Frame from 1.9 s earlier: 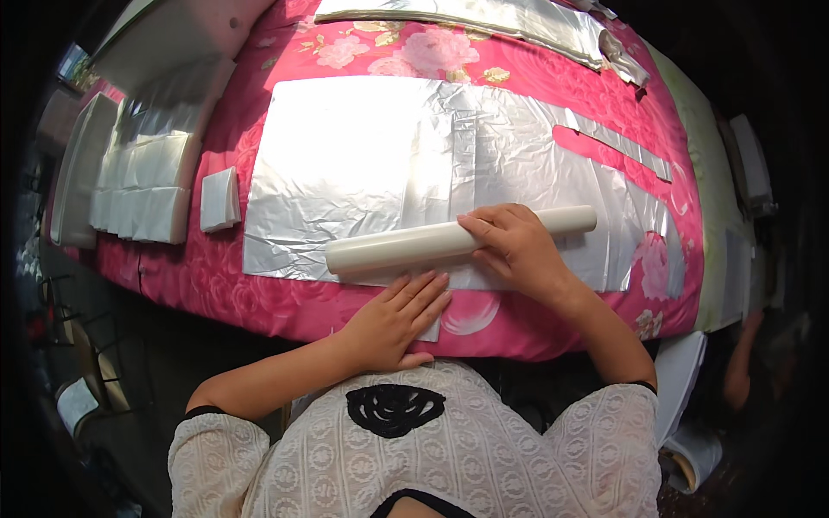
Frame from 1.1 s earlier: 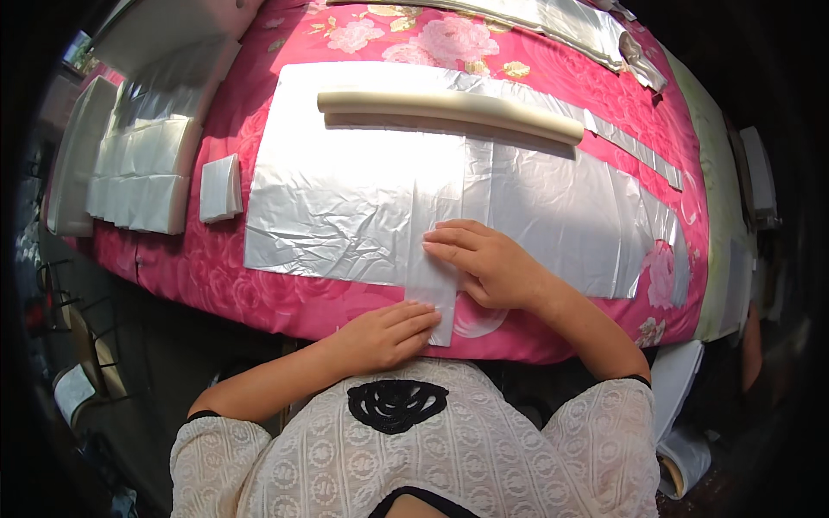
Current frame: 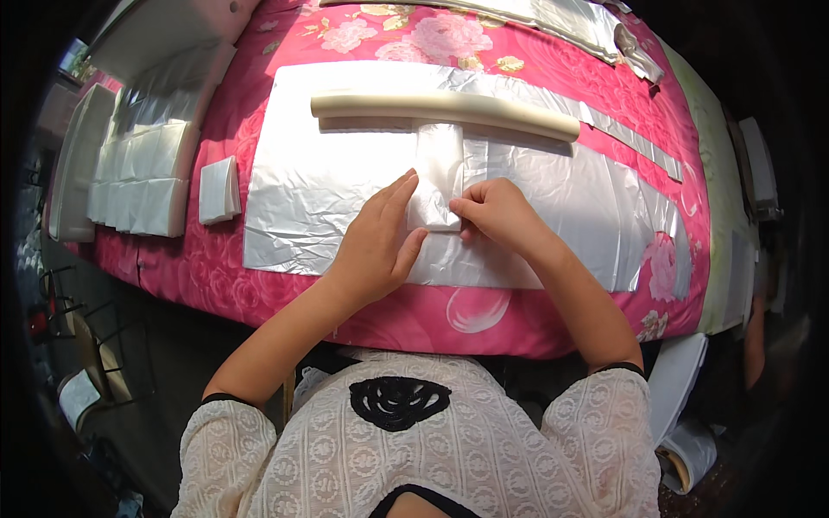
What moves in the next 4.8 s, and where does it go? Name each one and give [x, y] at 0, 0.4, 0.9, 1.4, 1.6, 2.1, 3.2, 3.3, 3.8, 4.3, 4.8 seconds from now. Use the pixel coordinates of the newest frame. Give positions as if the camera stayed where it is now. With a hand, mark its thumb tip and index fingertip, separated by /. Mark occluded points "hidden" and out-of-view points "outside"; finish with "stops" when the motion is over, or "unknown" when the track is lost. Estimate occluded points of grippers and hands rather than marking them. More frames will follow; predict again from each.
white plastic bag: [438, 181] [439, 181] [437, 182] [440, 245] [440, 238] [437, 207] [324, 303] [315, 309] [228, 205] [249, 177] hidden
small stack of folded white bags: [219, 190] [219, 190] [219, 190] [219, 190] [219, 190] [219, 190] [219, 190] [219, 190] [219, 190] [245, 177] [241, 206]
right hand: [452, 202]/[457, 219] [453, 211]/[466, 184] [463, 207]/[443, 181] [459, 262]/[443, 254] [464, 246]/[457, 235] [452, 206]/[465, 228] [301, 341]/[292, 283] [294, 357]/[275, 312] [233, 202]/[243, 204] [249, 190]/[261, 168] [264, 221]/[247, 153]

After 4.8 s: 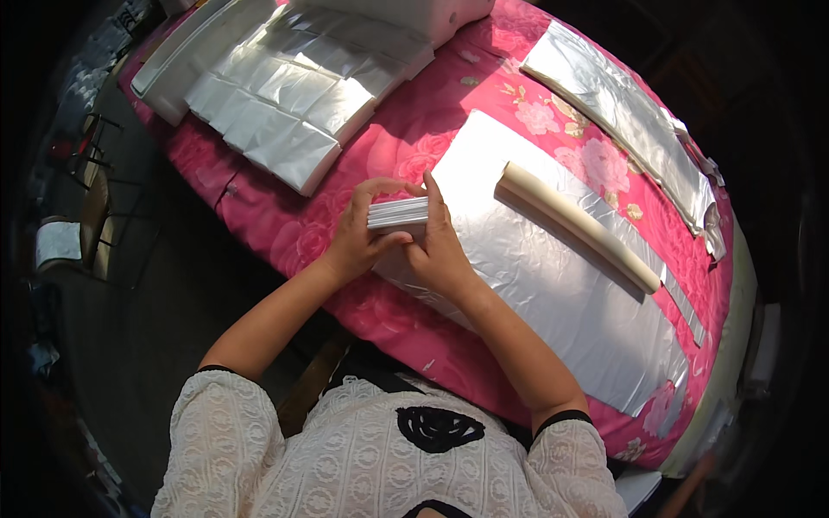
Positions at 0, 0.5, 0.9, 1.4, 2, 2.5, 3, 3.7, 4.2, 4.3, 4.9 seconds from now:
cream plastic tube: [587, 225] [587, 225] [587, 225] [587, 225] [587, 225] [587, 225] [587, 225] [583, 226] [586, 292] [578, 300] [590, 306]
small stack of folded white bags: [398, 214] [404, 202] [463, 87] [439, 76] [437, 72] [445, 67] [447, 61] stops
left hand: [412, 237]/[388, 182] [404, 224]/[391, 192] [406, 236]/[394, 193] [405, 245]/[395, 199] [406, 237]/[398, 192] [405, 246]/[399, 200] [405, 246]/[402, 201] [402, 234]/[397, 197] [392, 225]/[394, 196] [421, 249]/[429, 218] [560, 351]/[589, 308]
right hand: [404, 236]/[428, 171] [414, 223]/[414, 201] [458, 103]/[459, 108] [437, 87]/[451, 97] [442, 106]/[471, 66] [433, 91]/[472, 61] [429, 80]/[468, 54] [589, 264]/[599, 225] [568, 352]/[584, 334] [555, 355]/[571, 337] [655, 351]/[668, 340]

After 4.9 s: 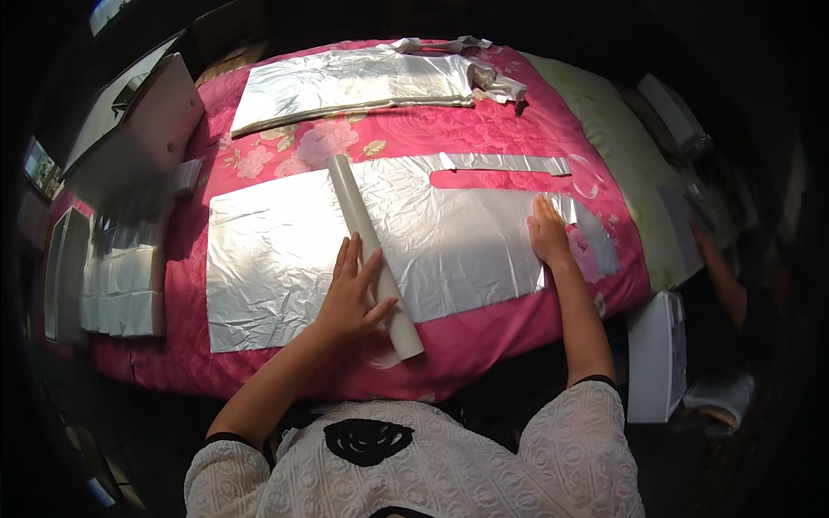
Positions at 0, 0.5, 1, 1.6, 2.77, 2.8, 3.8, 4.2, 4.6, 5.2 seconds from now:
cream plastic tube: [370, 253] [412, 250] [420, 253] [423, 247] [434, 264] [435, 263] [432, 262] [432, 262] [432, 266] [261, 297]
white plastic bag: [402, 246] [433, 241] [441, 244] [385, 272] [341, 259] [342, 258] [336, 250] [328, 247] [319, 252] [265, 279]
left hand: [394, 304]/[384, 252] [437, 310]/[436, 266] [446, 312]/[446, 273] [364, 269]/[368, 277] [419, 282]/[413, 239] [420, 282]/[413, 239] [422, 284]/[411, 241] [424, 278]/[413, 241] [421, 281]/[405, 231] [242, 370]/[229, 342]
right hand: [529, 218]/[535, 199] [568, 218]/[571, 210] [594, 228]/[601, 228] [413, 358]/[417, 333] [446, 345]/[472, 344] [443, 334]/[470, 336] [359, 135]/[385, 88] [248, 324]/[228, 268] [448, 290]/[436, 253] [273, 320]/[256, 294]

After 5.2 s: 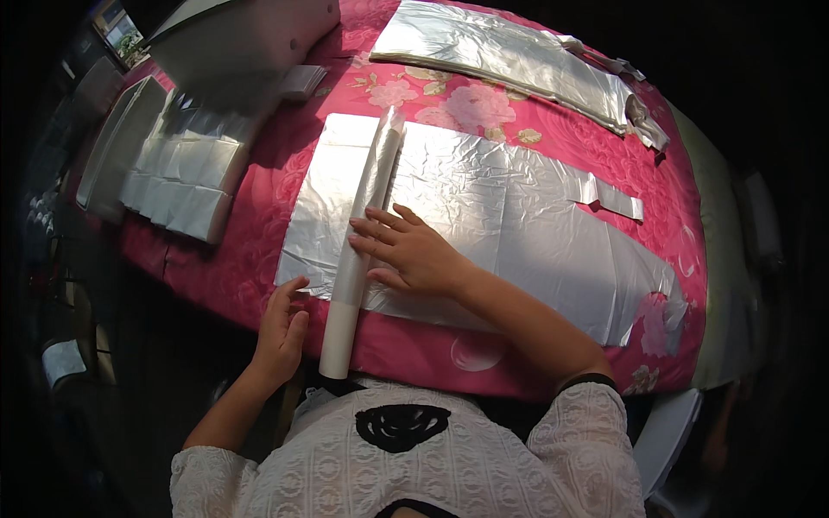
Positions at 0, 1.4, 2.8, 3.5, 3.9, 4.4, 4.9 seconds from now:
cream plastic tube: [360, 243] [397, 301] [432, 255] [471, 165] stops
white plastic bag: [360, 220] [424, 269] [443, 233] [437, 252] [436, 263] [434, 271] [446, 229]
left hand: [307, 316]/[301, 278] [349, 358]/[361, 360] [409, 371]/[432, 317] [429, 387]/[444, 336] [407, 366]/[417, 349] [398, 333]/[426, 286] [429, 274]/[429, 228]
right hand: [366, 274]/[355, 239] [480, 174]/[481, 171] [469, 166]/[471, 169] [486, 177]/[471, 157] [452, 315]/[430, 291] [451, 300]/[437, 282] [453, 251]/[456, 266]

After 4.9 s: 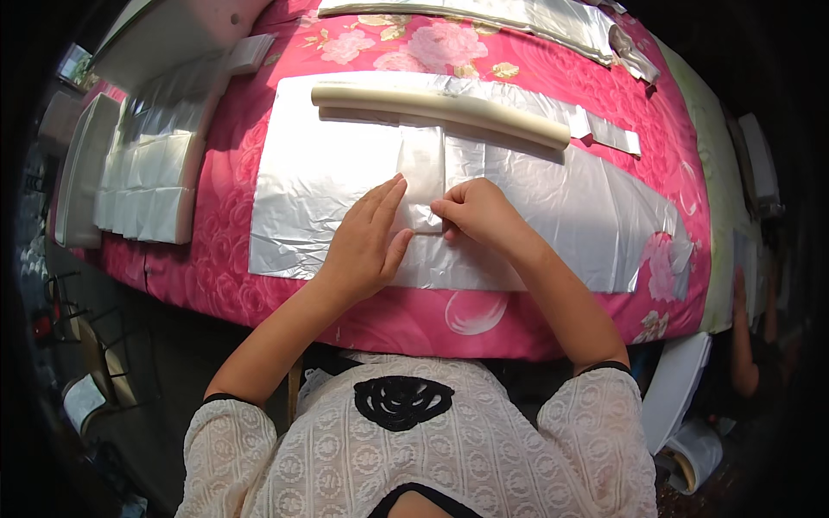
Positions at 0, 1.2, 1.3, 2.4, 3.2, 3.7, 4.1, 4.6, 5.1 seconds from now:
cream plastic tube: [443, 106] [443, 106] [443, 106] [443, 106] [443, 106] [443, 106] [443, 106] [443, 106] [453, 185]
white plastic bag: [421, 181] [417, 242] [417, 234] [431, 204] [317, 335] [282, 60] [296, 50] [280, 49] [280, 49]
left hand: [408, 234]/[401, 183] [403, 299]/[415, 253] [402, 272]/[406, 229] [450, 246]/[415, 169] [320, 350]/[322, 345] [301, 318]/[281, 284] [307, 321]/[291, 286] [322, 326]/[311, 291] [402, 292]/[401, 234]
right hand: [432, 205]/[439, 220] [442, 260]/[428, 249] [438, 246]/[430, 238] [437, 218]/[449, 198] [315, 340]/[305, 319] [306, 68]/[310, 76] [300, 68]/[327, 59] [325, 85]/[339, 59] [489, 254]/[500, 211]

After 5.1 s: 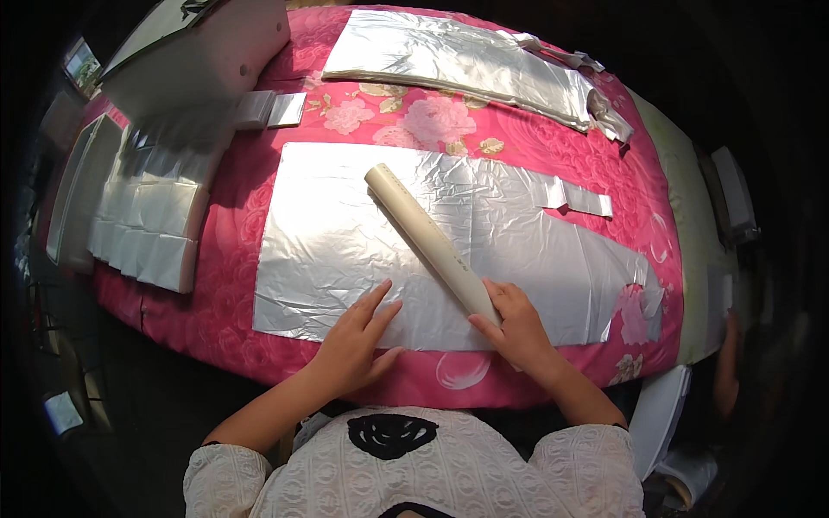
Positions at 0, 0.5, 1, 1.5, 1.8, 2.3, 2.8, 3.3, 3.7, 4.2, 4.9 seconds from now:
cream plastic tube: [443, 256] [470, 292] [499, 296] [520, 296] [527, 296] [530, 296] [526, 294] [525, 296] [530, 296] stops
white plastic bag: [466, 240] [466, 240] [466, 240] [504, 266] [520, 271] [432, 267] [395, 253] [403, 255] [406, 250] [408, 253] [404, 243]
left hand: [396, 352]/[398, 302] [473, 342]/[470, 276] [484, 348]/[493, 284] [520, 338]/[530, 290] [531, 331]/[538, 289] [380, 260]/[381, 262] [288, 238]/[296, 229] [501, 307]/[512, 264] [502, 313]/[507, 266] [504, 314]/[506, 268] [506, 306]/[512, 267]
right hand: [474, 318]/[484, 279] [509, 252]/[520, 215] [529, 295]/[539, 260] [644, 280]/[647, 274] [624, 280]/[633, 284] [496, 389]/[528, 365] [512, 392]/[529, 386] [506, 398]/[527, 390] [519, 257]/[528, 277] [638, 180]/[625, 176] [280, 295]/[284, 232]

